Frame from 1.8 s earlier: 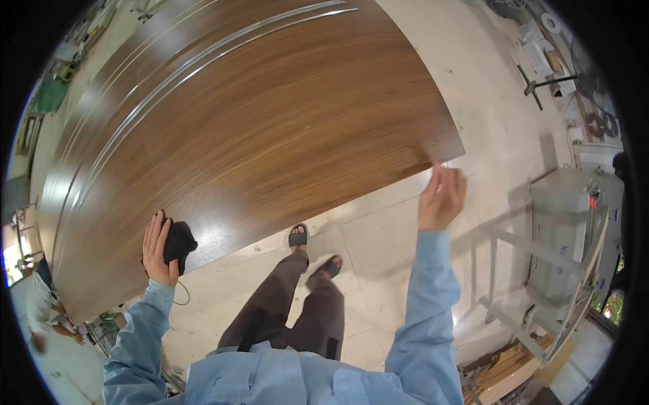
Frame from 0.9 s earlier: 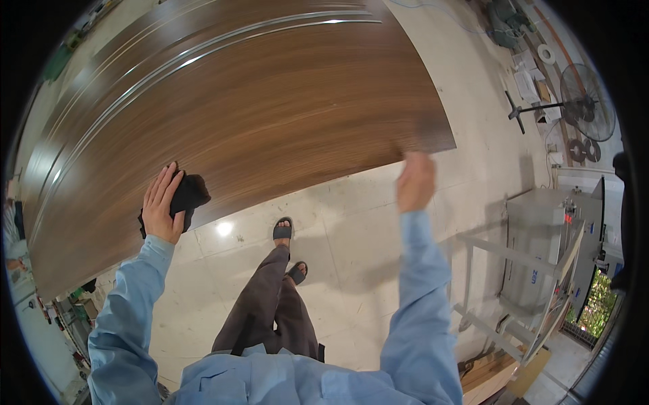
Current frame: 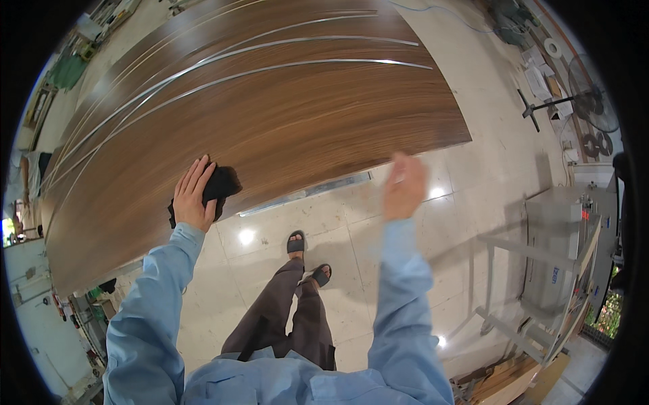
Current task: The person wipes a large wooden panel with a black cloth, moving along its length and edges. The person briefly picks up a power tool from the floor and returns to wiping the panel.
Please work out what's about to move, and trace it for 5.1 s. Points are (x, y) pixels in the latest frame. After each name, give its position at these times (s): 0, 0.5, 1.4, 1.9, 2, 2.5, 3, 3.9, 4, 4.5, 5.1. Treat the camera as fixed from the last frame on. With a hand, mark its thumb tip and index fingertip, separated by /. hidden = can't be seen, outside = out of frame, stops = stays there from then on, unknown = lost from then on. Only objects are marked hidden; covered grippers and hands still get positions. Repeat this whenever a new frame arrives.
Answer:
black cloth: (218, 186) (220, 186) (219, 186) (219, 186) (217, 186) (220, 185) (227, 181) (131, 221) stops
small metal scraper blade: (393, 152) (405, 146) (352, 169) (339, 171) (435, 141) (396, 152) (357, 164) (324, 170) (270, 199) (283, 203) (235, 221)
left hand: (208, 198)/(213, 164) (211, 198)/(213, 163) (210, 198)/(214, 163) (206, 199)/(212, 163) (207, 199)/(212, 163) (209, 199)/(213, 163) (224, 194)/(218, 160) (129, 231)/(119, 210) (128, 231)/(118, 210) stops
right hand: (396, 164)/(394, 155) (389, 160)/(389, 154) (353, 181)/(355, 172) (345, 185)/(341, 174) (434, 154)/(434, 147) (383, 170)/(383, 160) (349, 179)/(349, 172) (321, 180)/(317, 174) (276, 205)/(271, 199) (278, 213)/(277, 210) (242, 228)/(239, 219)

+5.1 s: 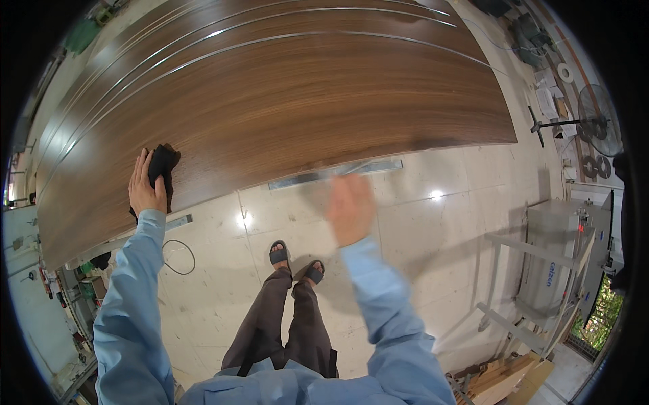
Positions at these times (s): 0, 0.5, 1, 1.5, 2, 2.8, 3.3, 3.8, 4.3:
small metal scraper blade: (334, 173) (366, 150) (422, 145) (424, 152) (425, 145) (451, 139) (440, 148) (410, 149) (407, 143)
right hand: (341, 182)/(340, 172) (360, 162)/(360, 152) (406, 159)/(406, 154) (408, 163)/(410, 163) (430, 153)/(429, 149) (455, 151)/(453, 148) (432, 161)/(434, 156) (395, 162)/(399, 159) (403, 157)/(403, 151)

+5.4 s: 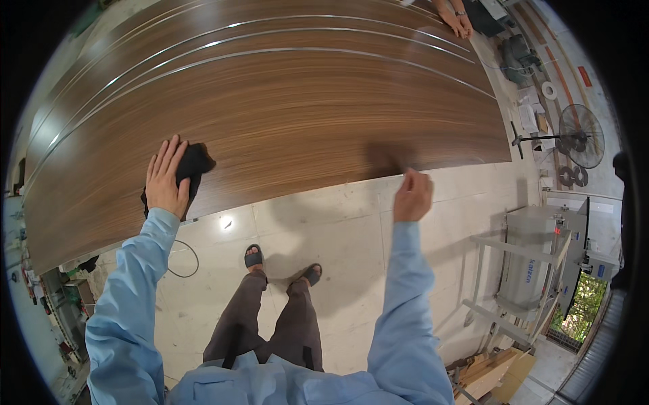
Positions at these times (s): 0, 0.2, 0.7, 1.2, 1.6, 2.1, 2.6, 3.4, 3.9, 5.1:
black cloth: (192, 165) (188, 163) (185, 163) (183, 165) (181, 164) (180, 163) (184, 155) (189, 151) (185, 151) hidden
small metal scraper blade: (409, 167) (351, 180) (307, 185) (304, 207) (432, 159) (404, 174) (362, 174) (349, 175) (284, 189) (281, 198)
left hand: (186, 177)/(190, 139) (181, 177)/(183, 142) (177, 175)/(181, 139) (175, 175)/(179, 140) (171, 176)/(176, 140) (173, 176)/(177, 140) (177, 165)/(181, 133) (182, 159)/(184, 127) (179, 160)/(183, 128) unknown
right hand: (394, 175)/(394, 174) (362, 186)/(360, 186) (314, 209)/(312, 201) (328, 209)/(322, 199) (433, 170)/(432, 164) (390, 186)/(391, 185) (350, 191)/(352, 186) (350, 193)/(349, 185) (317, 197)/(311, 190) (281, 208)/(284, 210)

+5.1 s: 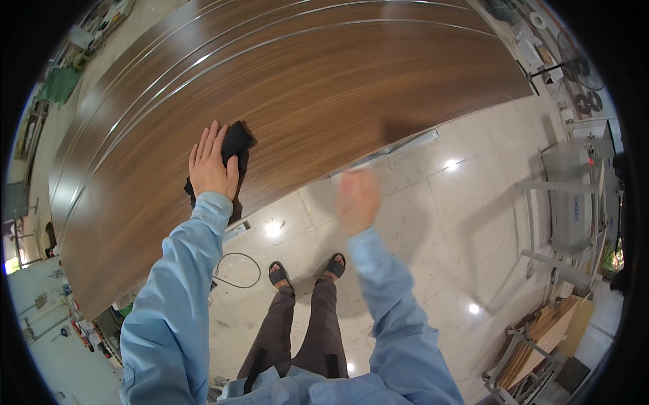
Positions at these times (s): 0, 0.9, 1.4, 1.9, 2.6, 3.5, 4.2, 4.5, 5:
black cloth: hidden (238, 146) (163, 220) (160, 221) (188, 210) (401, 114) (286, 174) (261, 181) (274, 179)
small metal scraper blade: (343, 170) (296, 189) (284, 187) (294, 193) (325, 217) (388, 290) (460, 133) (422, 135) (372, 148)
right hand: (345, 180)/(349, 180) (320, 195)/(315, 187) (313, 191)/(310, 187) (311, 197)/(308, 193) (330, 229)/(332, 224) (385, 297)/(386, 297) (449, 148)/(454, 145) (440, 142)/(444, 133) (389, 155)/(390, 142)

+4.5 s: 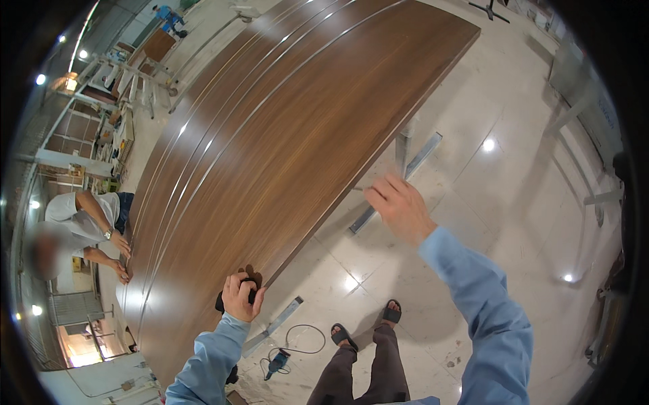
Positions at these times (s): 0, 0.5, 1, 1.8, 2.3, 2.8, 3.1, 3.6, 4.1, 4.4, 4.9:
black cloth: (246, 289) (250, 287) (237, 310) (188, 348) (195, 350) stops
small metal scraper blade: (359, 189) (308, 235) (271, 285) (277, 270) (267, 278) (253, 301) (259, 278) (261, 280) (274, 274) (223, 347) (240, 321)
left hand: (263, 290)/(252, 287) (267, 288)/(255, 285) (249, 312)/(240, 308) (182, 341)/(183, 341) (190, 344)/(188, 344) stops
right hand: (387, 182)/(382, 172) (330, 232)/(322, 220) (284, 295)/(280, 292) (282, 285)/(282, 291) (275, 286)/(267, 281) (263, 302)/(259, 300) (265, 289)/(260, 288) (267, 293)/(264, 289) (278, 287)/(276, 285) (240, 345)/(237, 344) (249, 325)/(245, 324)

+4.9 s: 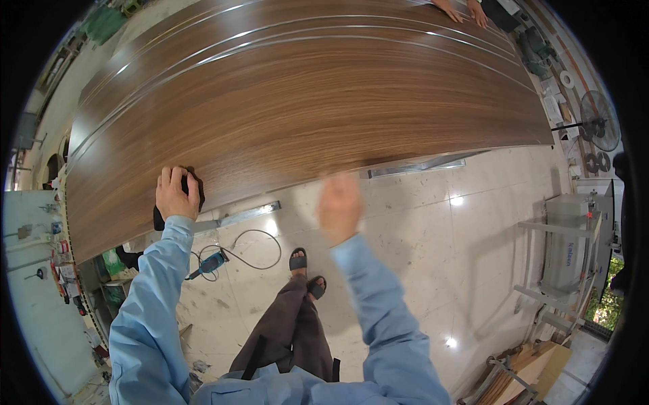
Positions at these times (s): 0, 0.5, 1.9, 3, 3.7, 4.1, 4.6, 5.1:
black cloth: (193, 188) (192, 189) (194, 187) (144, 196) (126, 226) stops
small metal scraper blade: (324, 175) (301, 181) (376, 154) (359, 163) (218, 198) (246, 194) (295, 183) (335, 165)
left hand: (190, 176)/(185, 175) (190, 175)/(185, 175) (194, 175)/(189, 174) (143, 183)/(141, 181) (126, 220)/(123, 216) stops
right hand: (333, 186)/(332, 181) (317, 195)/(315, 185) (372, 168)/(372, 163) (362, 175)/(362, 169) (232, 215)/(227, 209) (252, 198)/(249, 194) (290, 199)/(287, 200) (327, 184)/(328, 170)

